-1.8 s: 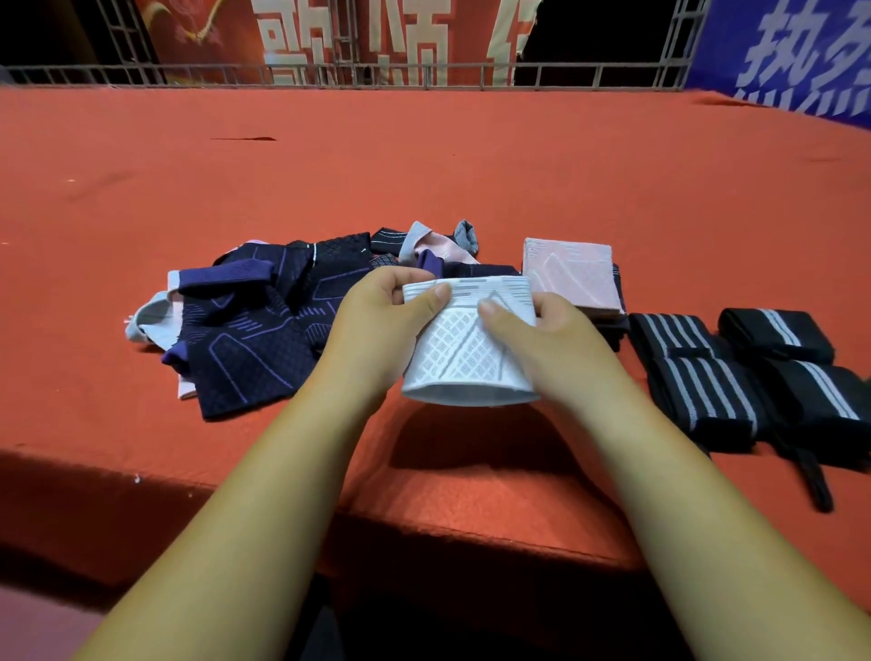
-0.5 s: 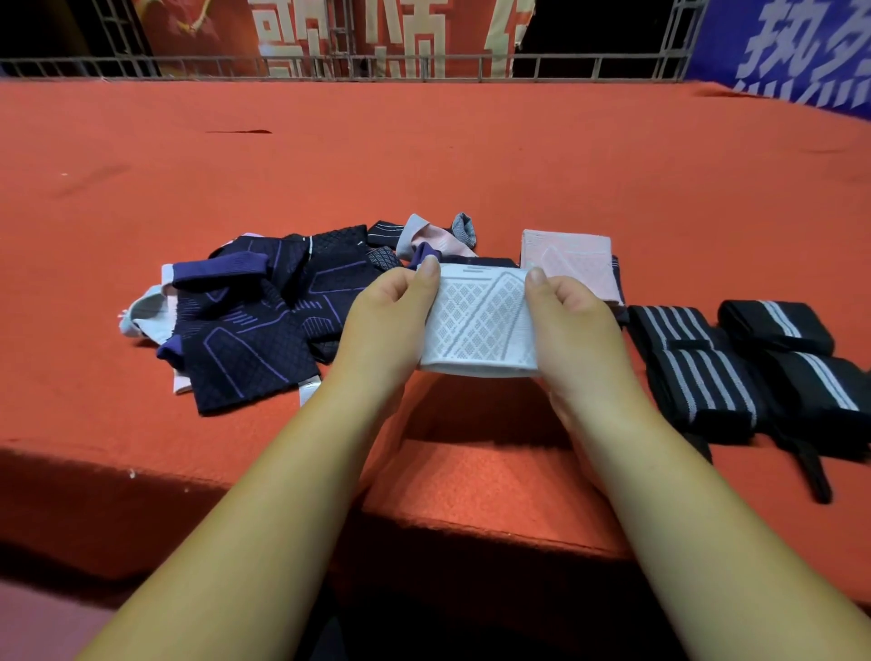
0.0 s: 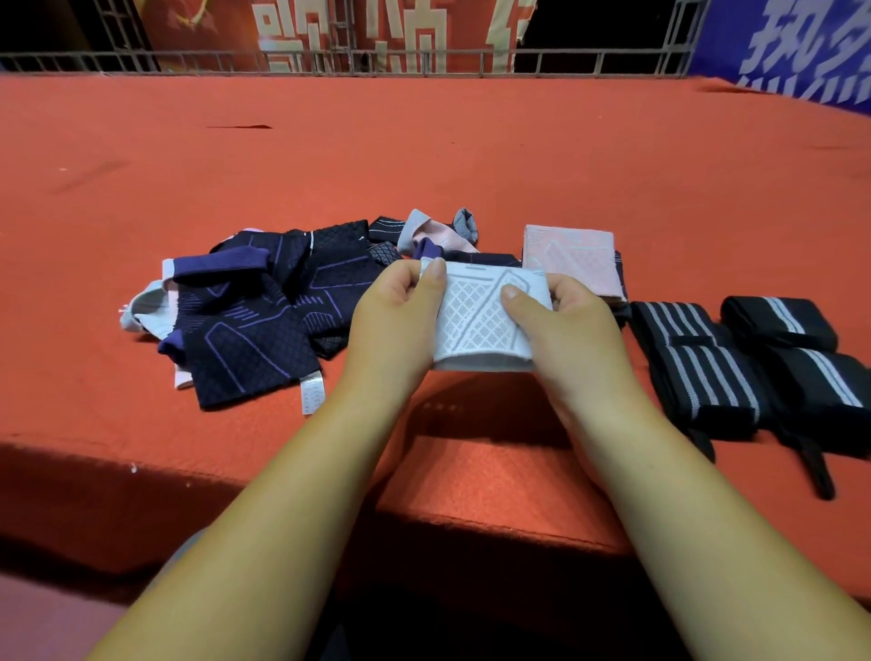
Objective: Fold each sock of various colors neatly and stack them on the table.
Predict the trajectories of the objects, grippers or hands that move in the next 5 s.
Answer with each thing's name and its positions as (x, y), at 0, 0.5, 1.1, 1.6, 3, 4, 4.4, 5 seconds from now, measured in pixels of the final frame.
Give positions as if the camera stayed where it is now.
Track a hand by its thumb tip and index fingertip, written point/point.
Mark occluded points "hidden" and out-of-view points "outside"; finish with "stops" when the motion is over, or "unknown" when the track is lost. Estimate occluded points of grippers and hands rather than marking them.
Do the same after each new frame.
light blue patterned sock: (487, 316) (490, 291) (526, 262) (581, 245) (576, 254) stops
navy and purple sock with white tag: (245, 334) (245, 334) (245, 334) (245, 334) (229, 333) (433, 353) (437, 356) (456, 339)
left hand: (438, 260)/(448, 288) (445, 292)/(434, 247) (507, 304)/(488, 220) (559, 276)/(534, 240) (333, 352)/(338, 331) (379, 338)/(396, 316) (388, 315)/(386, 319) (382, 255)/(402, 262)
right hand: (506, 289)/(511, 284) (523, 301)/(529, 253) (563, 298)/(563, 220) (615, 272)/(610, 247) (441, 346)/(422, 349) (477, 335)/(461, 340) (476, 334)/(475, 343) (510, 321)/(516, 331)

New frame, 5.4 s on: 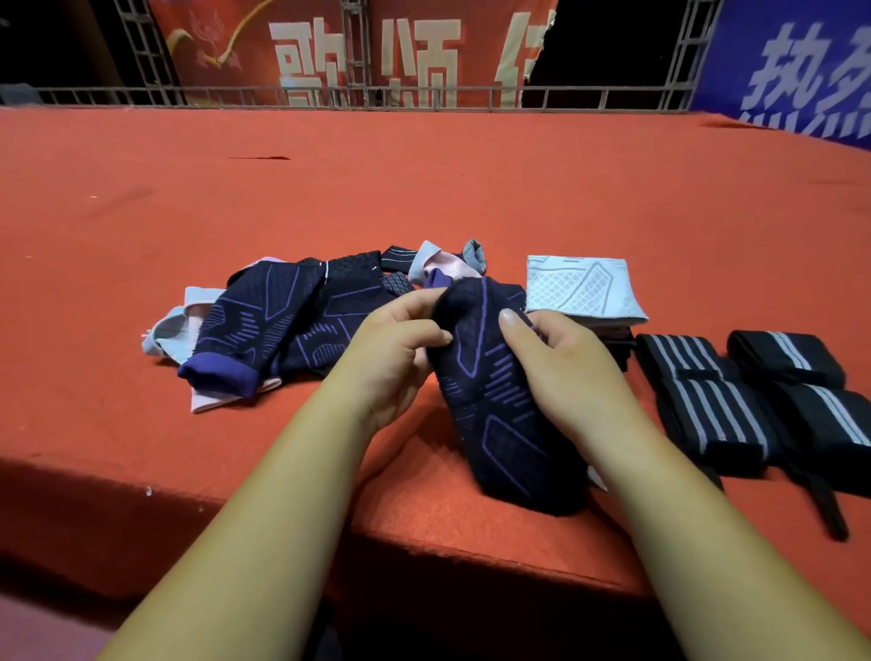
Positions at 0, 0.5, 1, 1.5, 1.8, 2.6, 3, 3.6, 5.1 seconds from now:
navy and purple sock with white tag: (501, 395) (502, 415) (485, 417) (469, 397) (475, 395) (470, 373) (463, 371) (466, 364) (582, 290)
left hand: (445, 345)/(468, 308) (440, 310)/(459, 314) (442, 309)/(460, 301) (417, 305)/(445, 311) (457, 325)/(471, 338) (451, 335)/(454, 310) (446, 330)/(453, 305) (442, 315)/(444, 309) (561, 308)/(521, 277)
right hand: (506, 312)/(509, 350) (519, 334)/(500, 341) (501, 336)/(498, 336) (499, 358)/(492, 370) (509, 340)/(495, 343) (495, 339)/(496, 306) (496, 333)/(496, 317) (501, 323)/(504, 314) (614, 301)/(633, 259)

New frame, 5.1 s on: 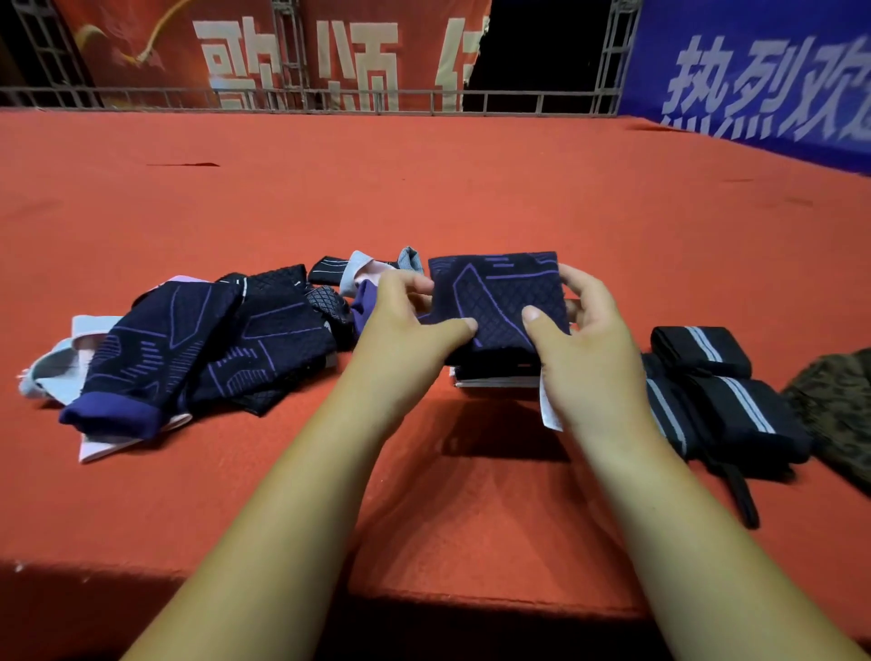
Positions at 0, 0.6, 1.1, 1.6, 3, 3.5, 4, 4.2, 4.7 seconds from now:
navy and purple sock with white tag: (495, 303) (519, 278) (503, 285) (505, 291) stops
navy sock with purple cuff: (261, 348) (261, 348) (261, 348) (261, 348) (299, 321) (354, 352) (379, 363) (375, 364) (342, 356)
left hand: (479, 321)/(441, 289) (485, 297)/(477, 274) (466, 299)/(463, 263) (475, 310)/(468, 293) (285, 350)/(292, 304) (324, 335)/(314, 279) (337, 397)/(344, 368) (337, 403)/(349, 366) (309, 348)/(297, 335)
right hand: (533, 309)/(549, 266) (564, 295)/(559, 261) (552, 304)/(544, 272) (548, 312)/(545, 300) (388, 384)/(368, 376) (376, 361)/(407, 303) (416, 334)/(408, 307) (399, 337)/(400, 309) (380, 355)/(370, 345)

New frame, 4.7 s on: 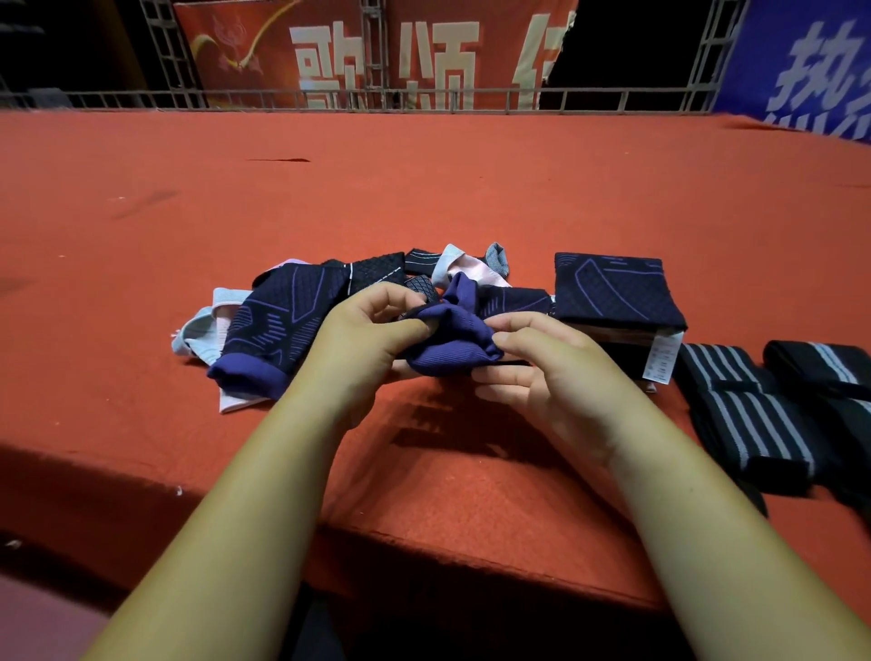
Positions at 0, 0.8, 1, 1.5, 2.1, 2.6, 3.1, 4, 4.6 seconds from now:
navy sock with purple cuff: (452, 341) (475, 351) (482, 351) (487, 336) (480, 339) (522, 370) (491, 365) (499, 363) (490, 365)
left hand: (428, 330)/(423, 316) (419, 319)/(446, 299) (420, 319)/(449, 299) (433, 317)/(463, 266) (461, 260)/(466, 272) (500, 329)/(480, 271) (479, 330)/(477, 295) (477, 337)/(495, 311) (465, 316)/(465, 323)
right hand: (495, 342)/(484, 332) (506, 343)/(532, 347) (539, 339)/(560, 342) (545, 332)/(520, 315) (557, 269)/(532, 307) (560, 314)/(540, 339) (522, 339)/(522, 307) (527, 338)/(528, 321) (528, 323)/(521, 309)

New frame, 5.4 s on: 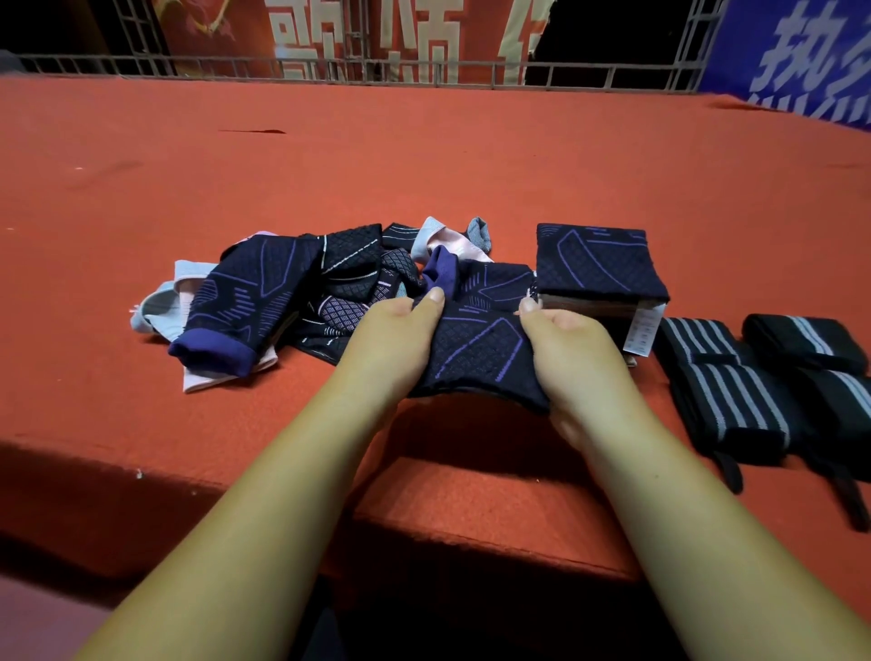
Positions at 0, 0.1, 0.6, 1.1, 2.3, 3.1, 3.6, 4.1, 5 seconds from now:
navy sock with purple cuff: (479, 357) (473, 355) (473, 333) (555, 332) (540, 434) stops
black sock with pink lattice pattern: (340, 315) (340, 315) (340, 315) (340, 315) (352, 310) (452, 318) (440, 323) (486, 317) (443, 322)
left hand: (442, 283)/(428, 338) (426, 288)/(411, 333) (458, 344)/(450, 312) (501, 320)/(509, 317) (389, 357)/(383, 332) (440, 342)/(439, 299) (391, 311)/(384, 286) (437, 401)/(465, 307) (391, 289)/(422, 296)
right hand: (513, 295)/(509, 341) (500, 304)/(482, 344) (496, 339)/(529, 298) (584, 312)/(577, 318) (490, 357)/(484, 365) (437, 356)/(448, 290) (492, 344)/(472, 317) (535, 297)/(526, 267) (463, 317)/(459, 295)

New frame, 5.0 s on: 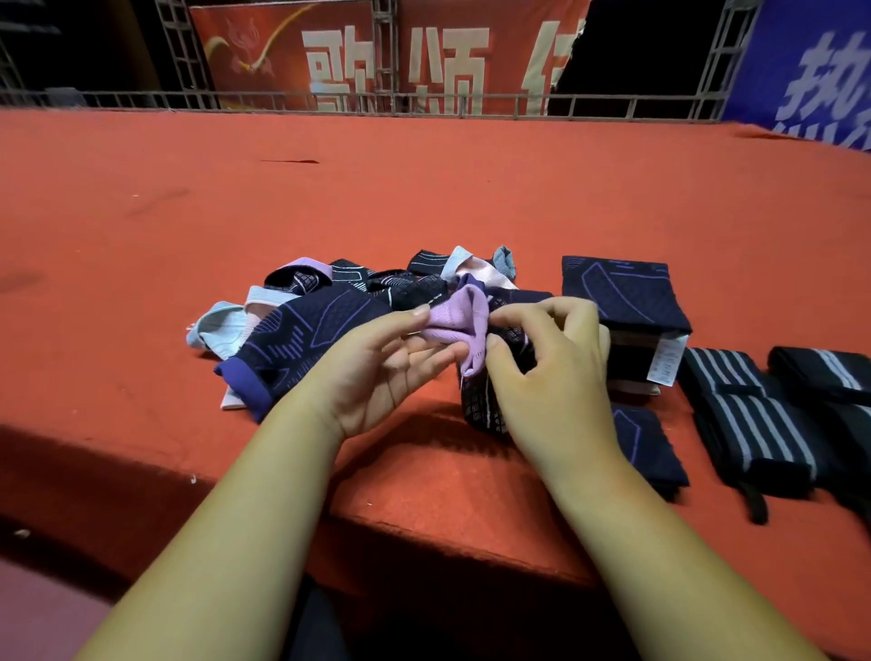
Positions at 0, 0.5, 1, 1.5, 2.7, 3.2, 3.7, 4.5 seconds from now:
black sock with pink lattice pattern: (479, 348) (483, 358) (492, 356) (480, 342) (474, 369) (476, 366) (485, 374) (482, 367)
left hand: (428, 315)/(456, 322) (456, 315)/(450, 320) (438, 329)/(463, 297) (446, 279)/(460, 278) (465, 335)/(462, 304) (470, 331)/(470, 309) (469, 328)/(452, 328) (464, 322)/(474, 344)
right hand: (494, 342)/(490, 322) (500, 345)/(529, 356) (548, 335)/(534, 321) (508, 312)/(501, 325) (500, 342)/(499, 308) (510, 336)/(512, 310) (515, 322)/(519, 318) (500, 350)/(503, 341)

